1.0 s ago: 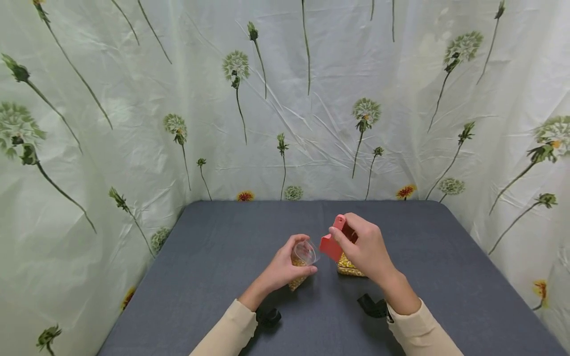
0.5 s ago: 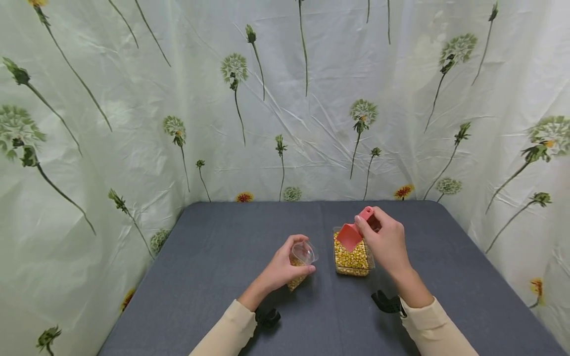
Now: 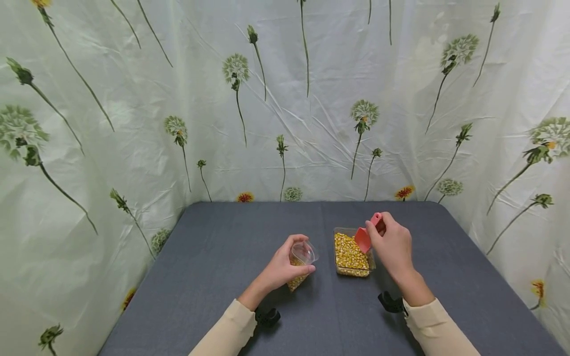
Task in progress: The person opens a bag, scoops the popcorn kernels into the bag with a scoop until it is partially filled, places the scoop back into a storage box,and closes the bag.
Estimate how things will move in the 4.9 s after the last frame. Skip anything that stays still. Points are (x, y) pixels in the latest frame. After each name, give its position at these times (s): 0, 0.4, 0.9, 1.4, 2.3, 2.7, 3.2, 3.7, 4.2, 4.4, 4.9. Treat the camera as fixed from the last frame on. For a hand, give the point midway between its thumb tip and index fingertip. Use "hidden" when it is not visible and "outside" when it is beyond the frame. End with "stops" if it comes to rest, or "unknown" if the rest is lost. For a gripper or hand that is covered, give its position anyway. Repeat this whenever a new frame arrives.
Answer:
pink plastic scoop: (365, 236) (362, 241) (361, 245) (362, 248) (362, 250) (363, 245) (363, 243) (359, 240) (349, 240) (344, 238) (330, 239)
right hand: (370, 225) (366, 229) (370, 235) (370, 241) (378, 249) (378, 250) (378, 249) (374, 246) (365, 244) (360, 243) (346, 242)

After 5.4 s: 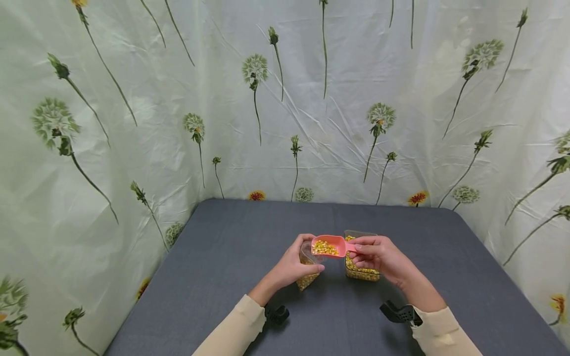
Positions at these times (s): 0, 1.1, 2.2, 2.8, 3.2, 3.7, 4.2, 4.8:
pink plastic scoop: (334, 246) (322, 247) (318, 247) (319, 246) (326, 244) (345, 234) (368, 234) (376, 238)
right hand: (348, 248) (335, 247) (330, 246) (328, 249) (337, 245) (359, 235) (380, 232) (384, 229)

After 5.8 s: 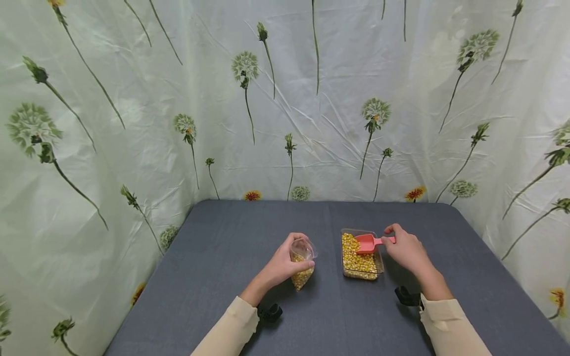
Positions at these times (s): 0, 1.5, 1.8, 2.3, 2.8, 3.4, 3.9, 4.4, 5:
pink plastic scoop: (369, 243) (367, 244) (369, 242) (368, 239) (365, 235) (359, 234) (353, 234) (345, 237) (334, 241)
right hand: (383, 236) (385, 248) (387, 246) (387, 243) (387, 240) (380, 237) (375, 237) (366, 239) (356, 243)

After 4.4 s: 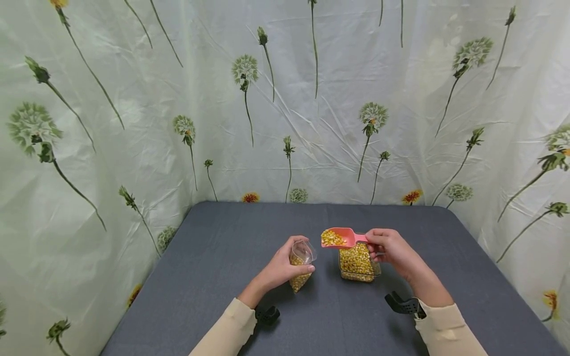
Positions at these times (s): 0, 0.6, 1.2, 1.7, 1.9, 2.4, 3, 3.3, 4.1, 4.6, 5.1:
pink plastic scoop: (343, 238) (332, 242) (324, 248) (320, 249) (321, 250) (321, 249) (320, 248) (319, 248) (325, 242) (349, 234) (364, 241)
right hand: (364, 240) (353, 245) (344, 249) (341, 250) (340, 249) (340, 248) (339, 247) (335, 247) (342, 243) (363, 234) (375, 236)

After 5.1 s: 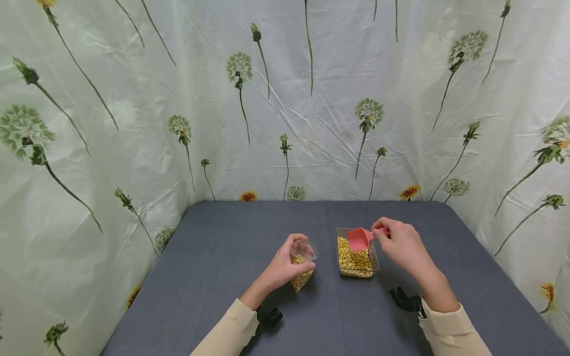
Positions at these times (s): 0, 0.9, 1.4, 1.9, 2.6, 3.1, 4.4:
pink plastic scoop: (362, 238) (365, 251) (358, 249) (358, 255) (365, 247) (361, 246) (360, 242)
right hand: (373, 233) (374, 242) (368, 240) (366, 245) (376, 239) stops

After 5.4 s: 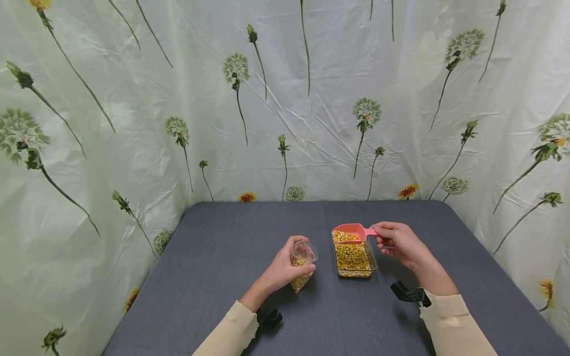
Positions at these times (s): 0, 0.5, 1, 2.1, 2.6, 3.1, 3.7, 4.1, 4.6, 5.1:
pink plastic scoop: (353, 233) (346, 235) (337, 237) (324, 245) (321, 247) (319, 247) (317, 247) (316, 244) (331, 238) (362, 237)
right hand: (371, 230) (363, 231) (355, 234) (341, 241) (338, 242) (335, 242) (330, 242) (330, 243) (347, 234) (368, 230)

